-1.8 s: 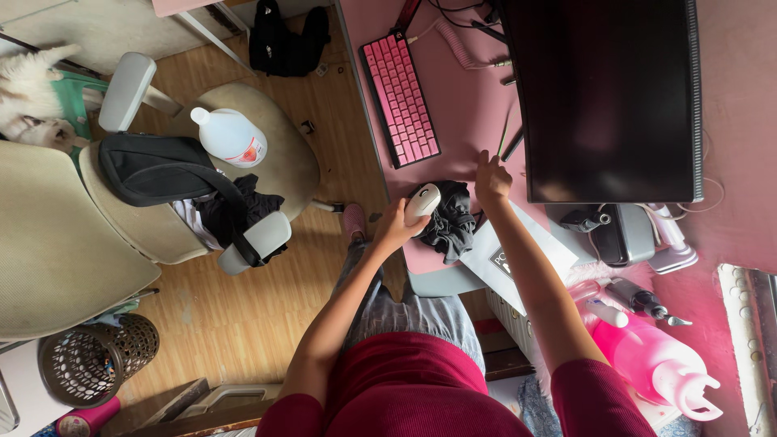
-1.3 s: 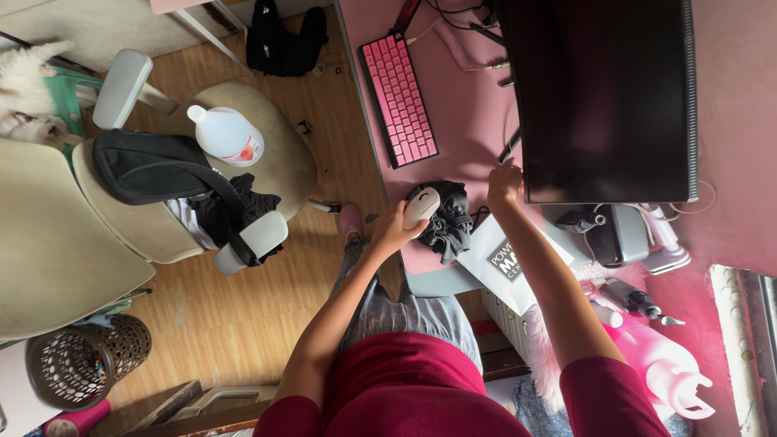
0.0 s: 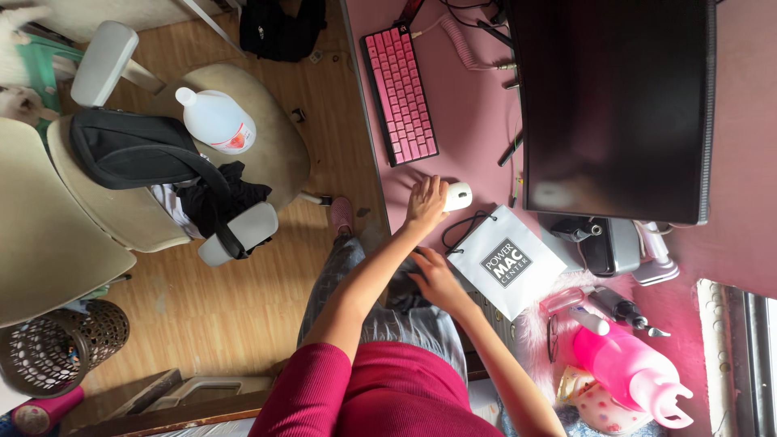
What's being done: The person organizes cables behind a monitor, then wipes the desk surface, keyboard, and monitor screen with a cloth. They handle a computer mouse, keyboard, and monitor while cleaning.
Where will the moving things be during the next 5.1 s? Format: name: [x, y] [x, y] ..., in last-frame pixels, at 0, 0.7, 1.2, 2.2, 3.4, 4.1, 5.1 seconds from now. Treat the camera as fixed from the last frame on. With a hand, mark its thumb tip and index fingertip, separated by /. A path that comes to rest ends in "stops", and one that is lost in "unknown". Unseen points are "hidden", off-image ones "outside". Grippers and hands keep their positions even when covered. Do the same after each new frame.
dark gray cloth: [409, 286] [474, 210] [467, 149] [453, 90] [373, 197] [407, 242] [419, 235]
pink keyboard: [399, 95] [401, 97] [384, 91] [392, 53] [387, 70] [420, 114] [426, 119]
left hand: [445, 218]/[440, 183] [439, 116]/[383, 95] [416, 120]/[369, 86] [407, 90]/[371, 40] [410, 100]/[364, 54] [448, 135]/[403, 101] [453, 131]/[408, 100]
right hand: [413, 276]/[410, 252] [487, 200]/[509, 176] [484, 139]/[500, 114] [449, 111]/[444, 71] [375, 202]/[382, 181] [387, 222]/[387, 210] [411, 218]/[418, 204]

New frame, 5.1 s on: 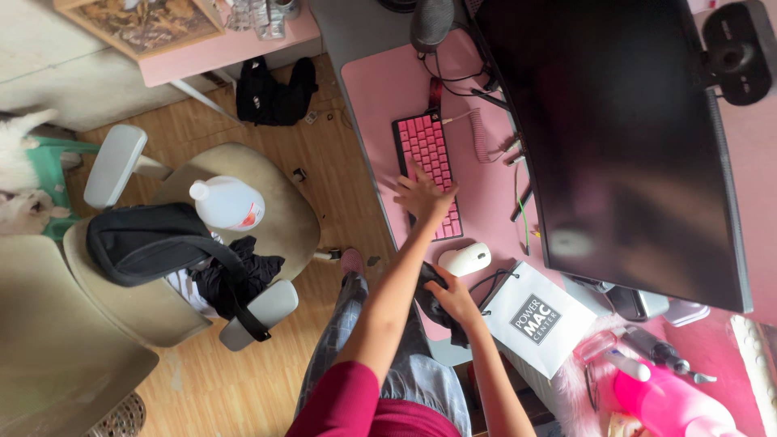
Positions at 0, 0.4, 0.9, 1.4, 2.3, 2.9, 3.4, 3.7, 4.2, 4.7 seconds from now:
dark gray cloth: [437, 300] [440, 238] [345, 232] [336, 191] [378, 90] [307, 130] [356, 95] [356, 99] [381, 112] [360, 54]
pink keyboard: [427, 177] [416, 183] [416, 183] [419, 186] [420, 185] [415, 199] [420, 196] [426, 199] stops
left hand: [456, 188]/[408, 162] [389, 237]/[391, 212] [335, 216]/[345, 215] [331, 172]/[324, 162] [394, 106]/[362, 87] [317, 134]/[293, 117] [354, 121]/[339, 85] [354, 128]/[342, 83] [389, 105]/[410, 90] [352, 66]/[356, 28]
right hand: [428, 284]/[432, 266] [440, 234]/[450, 220] [361, 237]/[376, 217] [391, 212]/[443, 171] [397, 206]/[438, 155] [400, 130]/[407, 109] [385, 170]/[399, 123] [398, 167]/[421, 122] [400, 167]/[431, 129] [401, 162]/[427, 123]

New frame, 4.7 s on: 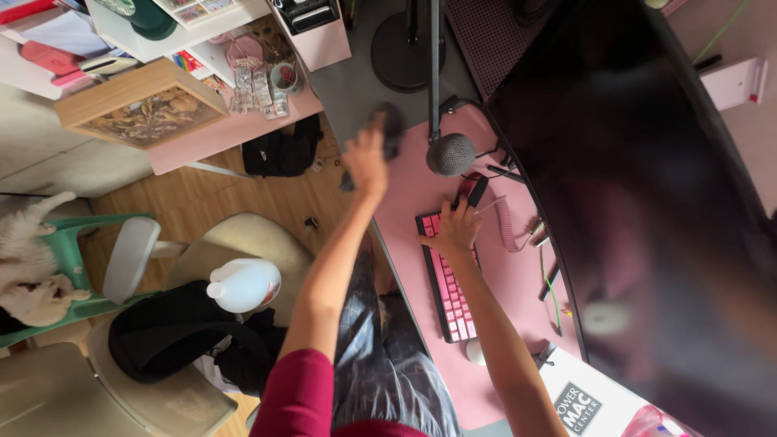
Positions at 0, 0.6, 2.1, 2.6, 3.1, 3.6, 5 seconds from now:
dark gray cloth: [380, 137] [287, 112] [685, 358] [670, 137] [674, 411] [723, 315] [629, 218]
pink keyboard: [452, 277] [450, 274] [479, 287] stops
left hand: [371, 148]/[376, 115] [283, 118]/[278, 108] [624, 367]/[722, 359] [643, 167]/[663, 111] [615, 408]/[707, 419] [676, 333]/[732, 294] [606, 237]/[643, 205]
right hand: [422, 241]/[448, 201] [422, 241]/[448, 194] outside outside outside outside outside

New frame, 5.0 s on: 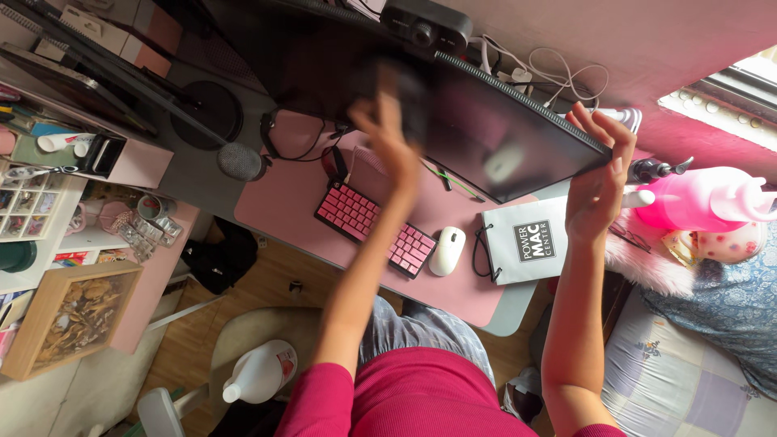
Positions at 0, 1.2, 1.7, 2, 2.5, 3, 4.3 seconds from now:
dark gray cloth: [391, 97] [484, 166] [425, 175] [275, 97] [288, 47] [269, 2] [566, 200]
left hand: [399, 120]/[383, 83] [485, 202]/[465, 158] [419, 182]/[383, 167] [288, 95]/[240, 85] [327, 87]/[286, 40] [288, 12]/outside [565, 230]/[592, 195]
right hand: [617, 164]/[603, 116] [620, 164]/[607, 122] [628, 160]/[609, 119] [612, 167]/[595, 129] [621, 160]/[597, 147] [621, 157]/[599, 143] [688, 202]/[623, 142]

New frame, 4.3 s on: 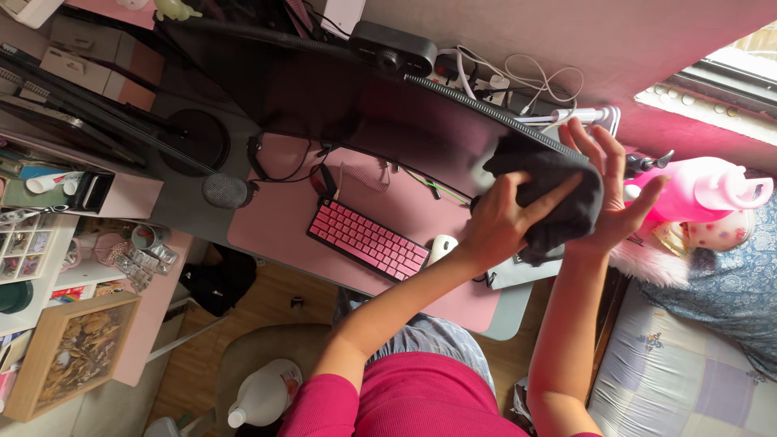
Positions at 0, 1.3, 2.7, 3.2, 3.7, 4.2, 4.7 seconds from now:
dark gray cloth: [549, 192] [484, 184] [504, 188] [470, 193] [330, 140] [365, 138] [511, 214]
left hand: [552, 222]/[571, 185] [498, 211]/[502, 185] [512, 206]/[500, 174] [469, 195]/[474, 176] [323, 142]/[305, 117] [365, 137]/[337, 128] [497, 201]/[497, 195]
right hand: [664, 184]/[597, 131] [571, 156]/[582, 134] [530, 170]/[536, 152] [547, 169]/[554, 148] stops

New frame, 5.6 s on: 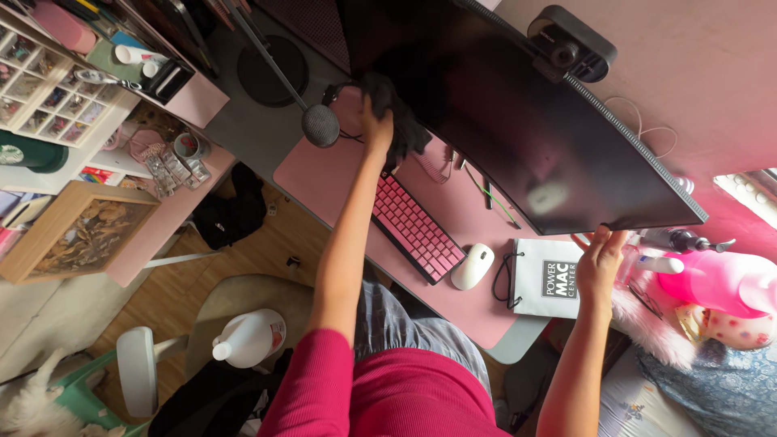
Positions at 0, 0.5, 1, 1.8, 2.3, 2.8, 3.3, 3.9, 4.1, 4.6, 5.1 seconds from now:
dark gray cloth: [392, 114] [428, 219] [410, 251] [326, 283] [235, 295] [302, 289] [342, 284] [306, 305] [296, 304] [295, 297] [332, 283]
left hand: [391, 106]/[377, 88] [383, 233]/[399, 214] [354, 263]/[373, 236] [245, 258]/[248, 272] [116, 306]/[150, 275] [263, 306]/[253, 283] [236, 314]/[253, 299] [204, 334]/[182, 331] [198, 335]/[199, 308] [203, 331]/[189, 326] [272, 294]/[292, 299]
right hand: [604, 225]/[611, 211] [527, 267]/[514, 247] [458, 291]/[457, 268] [384, 259]/[386, 249] [354, 243]/[345, 219] [336, 270]/[328, 261] [385, 228]/[364, 235] [371, 250]/[383, 212] [370, 290]/[353, 237] [388, 229]/[382, 215] [367, 254]/[376, 253]

